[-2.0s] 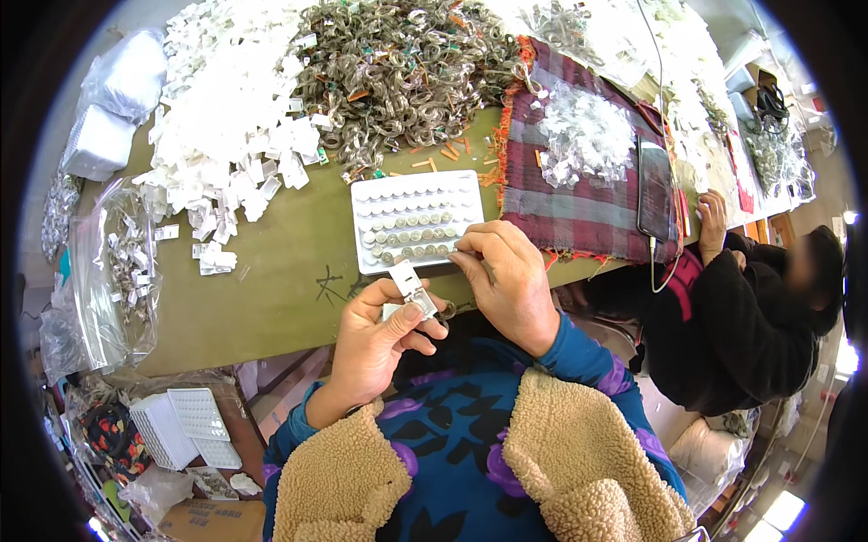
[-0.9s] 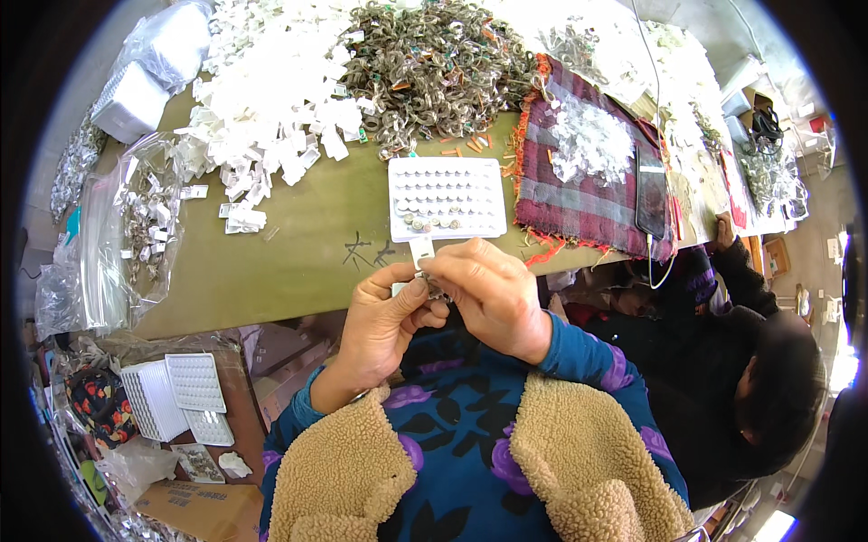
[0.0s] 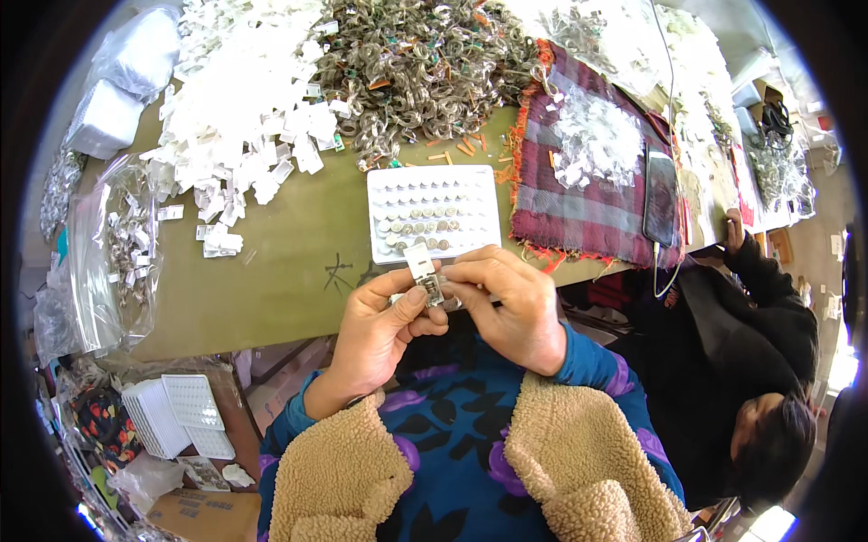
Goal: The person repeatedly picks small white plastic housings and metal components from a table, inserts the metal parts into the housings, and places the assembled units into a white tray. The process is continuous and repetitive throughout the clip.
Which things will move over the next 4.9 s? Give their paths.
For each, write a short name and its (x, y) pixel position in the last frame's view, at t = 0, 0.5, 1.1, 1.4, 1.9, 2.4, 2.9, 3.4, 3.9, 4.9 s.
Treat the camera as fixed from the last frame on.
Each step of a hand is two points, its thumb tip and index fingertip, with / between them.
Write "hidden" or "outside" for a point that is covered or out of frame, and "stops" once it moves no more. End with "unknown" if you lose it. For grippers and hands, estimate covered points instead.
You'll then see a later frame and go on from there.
white hinged plastic housing: (423, 272) (382, 283) (373, 323) (364, 322) (405, 308) (421, 304) (422, 306) (392, 325) (406, 317) (374, 311)
coiled wire light string: (452, 304) (426, 326) (394, 355) (411, 343) (435, 324) (446, 322) hidden hidden hidden hidden
left hand: (417, 286)/(435, 268) (375, 306)/(390, 289) (354, 319)/(381, 312) (347, 308)/(376, 308) (383, 294)/(403, 292) (403, 294)/(417, 294) (402, 306)/(419, 285) (370, 323)/(392, 302) (387, 314)/(404, 295) (359, 308)/(378, 294)
right hand: (451, 288)/(454, 275) (393, 334)/(385, 314) (366, 321)/(369, 305) (383, 342)/(374, 324) (579, 199)/(582, 198) (609, 199)/(613, 190) (578, 202)/(576, 200) (409, 321)/(408, 313) (425, 304)/(424, 300) (394, 303)/(387, 299)

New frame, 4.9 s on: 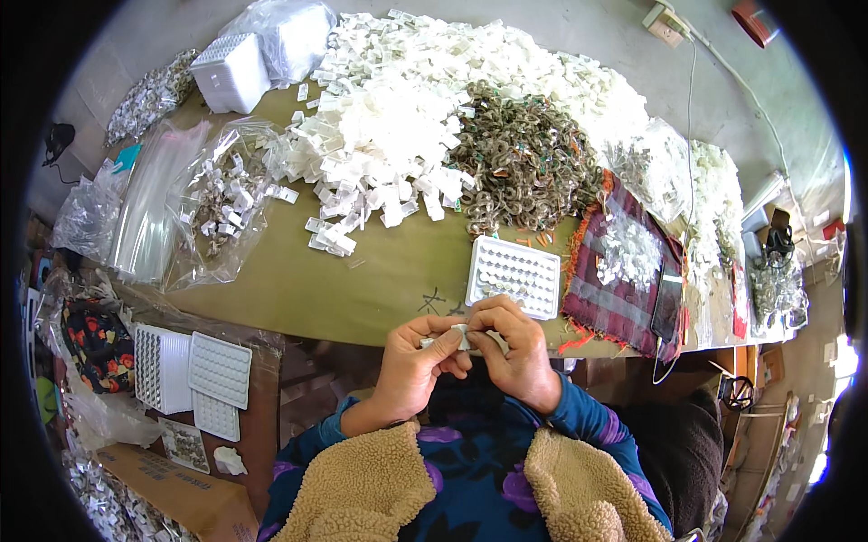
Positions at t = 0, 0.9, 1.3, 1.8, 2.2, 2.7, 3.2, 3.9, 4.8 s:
white hinged plastic housing: (460, 336) (406, 311) hidden hidden hidden hidden hidden hidden hidden
white hinged plastic housing: hidden (448, 215) (448, 297) (427, 285) (419, 289) (436, 321) (451, 334) (480, 355) (455, 328)
coiled wire light string: hidden hidden hidden hidden (474, 221) (462, 343) (474, 362) (520, 392) (505, 385)
left hand: (450, 330)/(463, 326) (408, 282)/(426, 286) (440, 306)/(434, 284) (423, 296)/(430, 283) (405, 297)/(431, 287) (417, 323)/(452, 315) (432, 335)/(463, 339) (478, 359)/(475, 337) (459, 344)/(461, 326)
right hand: (477, 334)/(476, 328) (457, 215)/(466, 220) (457, 288)/(462, 300) (498, 221)/(495, 219) (488, 222)/(489, 217) (472, 370)/(478, 359) (484, 329)/(475, 319) (484, 355)/(478, 353) (482, 345)/(482, 346)

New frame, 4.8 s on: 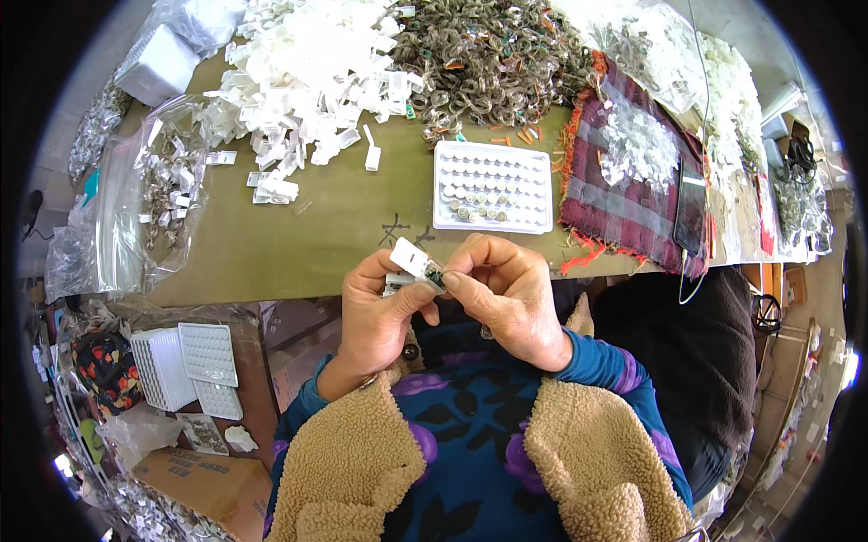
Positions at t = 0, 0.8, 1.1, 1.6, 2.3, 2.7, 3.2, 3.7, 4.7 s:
white hinged plastic housing: (418, 263) (410, 266) (405, 292) (402, 301) (455, 269) (469, 254) (460, 242) (451, 252) (449, 241)
coiled wire light string: (486, 329) hidden hidden hidden (424, 347) (450, 321) (482, 289) (469, 299) (473, 286)
left hand: (423, 282)/(427, 258) (438, 287)/(427, 266) (441, 313)/(407, 284) (424, 319)/(407, 289) (454, 292)/(456, 279) (459, 260)/(472, 255) (446, 244)/(468, 237) (438, 264)/(453, 256) (452, 249)/(456, 243)
right hand: (450, 280)/(452, 282) (440, 295)/(441, 270) (451, 310)/(454, 294) (445, 304)/(451, 300) (469, 295)/(475, 281) (530, 209)/(519, 185) (533, 193)/(525, 174) (482, 280)/(468, 256) (532, 175)/(525, 153)

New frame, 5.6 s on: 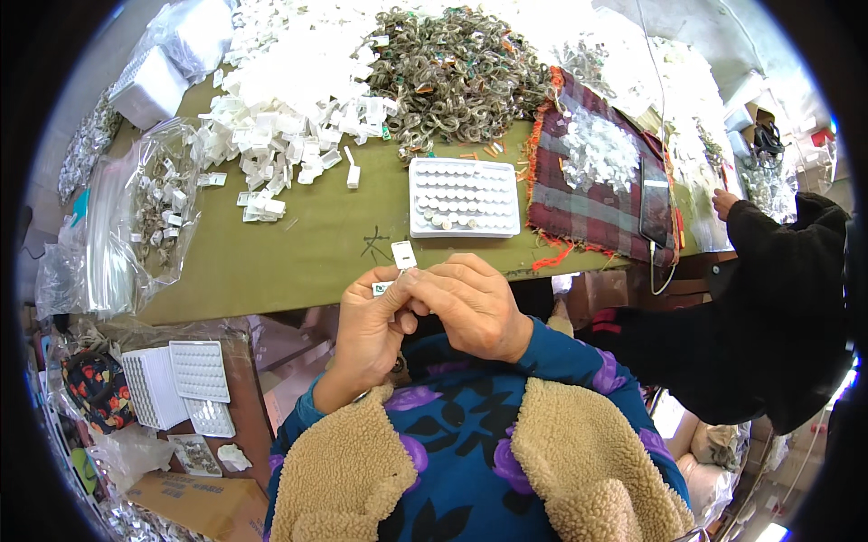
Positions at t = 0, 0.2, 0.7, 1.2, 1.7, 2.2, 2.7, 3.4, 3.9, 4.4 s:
white hinged plastic housing: (406, 260) (409, 266) (430, 285) (476, 281) (488, 283) (460, 292) (435, 296) (444, 279) (351, 261) hidden
white hinged plastic housing: (353, 171) (353, 171) (353, 171) (353, 171) (353, 171) (353, 171) (353, 171) (353, 171) (353, 171) (368, 243)
coiled wire light string: (442, 297) (440, 299) (447, 338) (495, 318) (503, 314) (475, 320) hidden hidden hidden hidden
left hand: (405, 278)/(410, 275) (416, 281)/(419, 271) (402, 276)/(432, 276) (451, 268)/(457, 277) (480, 267)/(486, 271) (446, 276)/(461, 274) (418, 291)/(434, 277) (431, 277)/(440, 264) (347, 250)/(359, 236) (357, 252)/(383, 241)
right hand: (427, 297)/(411, 276) (459, 258)/(452, 228) (446, 310)/(441, 282) (498, 287)/(508, 276) (599, 209)/(603, 206) (600, 207)/(598, 205) (450, 285)/(452, 275) (462, 275)/(463, 262) (378, 180)/(374, 177) (389, 270)/(376, 243)

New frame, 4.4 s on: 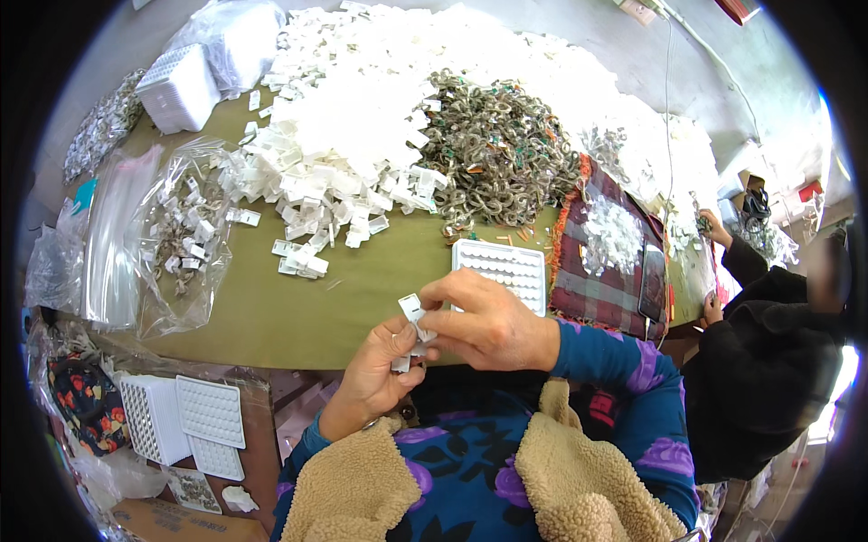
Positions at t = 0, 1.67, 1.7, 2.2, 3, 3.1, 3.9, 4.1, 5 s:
white hinged plastic housing: (416, 317) (446, 345) (450, 346) (462, 331) (472, 339) (466, 333) (477, 361) (481, 368) (482, 344)
coiled wire light string: hidden (481, 339) (483, 340) (542, 327) (487, 357) (485, 353) (524, 372) (521, 372) (502, 368)
left hand: (402, 323)/(425, 313) (454, 358)/(452, 337) (457, 358)/(455, 337) (471, 346)/(470, 327) (467, 350)/(469, 343) (464, 344)/(464, 338) (489, 368)/(473, 354) (495, 373)/(476, 357) (477, 350)/(484, 346)
right hand: (436, 345)/(432, 322) (487, 340)/(474, 322) (488, 342)/(475, 324) (547, 321)/(543, 310) (486, 371)/(494, 356) (477, 369)/(488, 350) (496, 369)/(503, 361) (501, 368)/(509, 363) (505, 382)/(512, 357)

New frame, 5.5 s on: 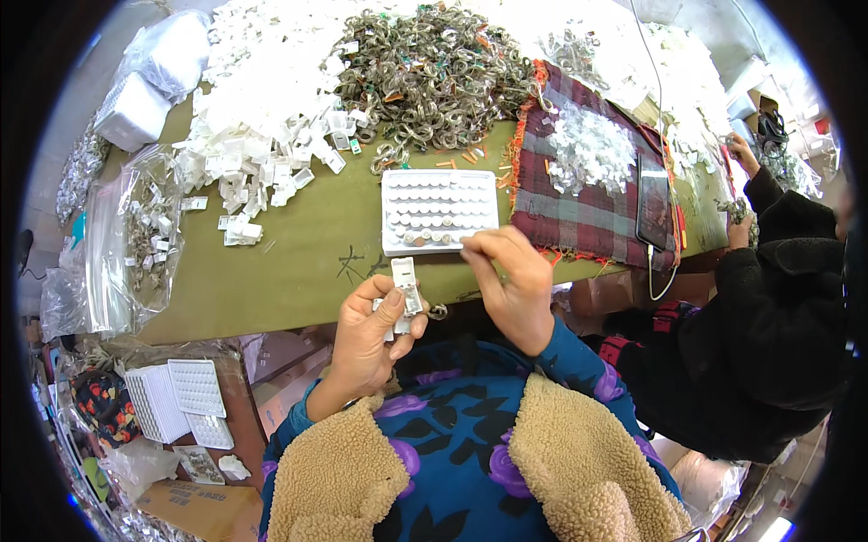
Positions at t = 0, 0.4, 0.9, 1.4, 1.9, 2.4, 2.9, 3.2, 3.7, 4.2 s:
white hinged plastic housing: (406, 285) (400, 279) (410, 265) (417, 279) (412, 269) (406, 274) (412, 273) (405, 275) (357, 269) (427, 288)
coiled wire light string: (437, 312) (429, 289) (433, 283) (434, 284) (434, 285) (435, 286) (436, 290) hidden hidden hidden
left hand: (394, 289)/(405, 292) (388, 280)/(397, 279) (399, 281)/(405, 260) (408, 298)/(416, 284) (408, 290)/(414, 281) (403, 284)/(407, 276) (403, 287)/(408, 275) (400, 298)/(406, 289) (357, 284)/(364, 283) (424, 303)/(424, 297)
right hand: (469, 256)/(469, 240) (472, 236)/(465, 218) (470, 229)/(462, 215) (439, 302)/(421, 281) (430, 303)/(405, 283) (466, 239)/(446, 205) (445, 274)/(432, 253) (417, 298)/(407, 282) (402, 312)/(394, 285) (434, 289)/(442, 280)

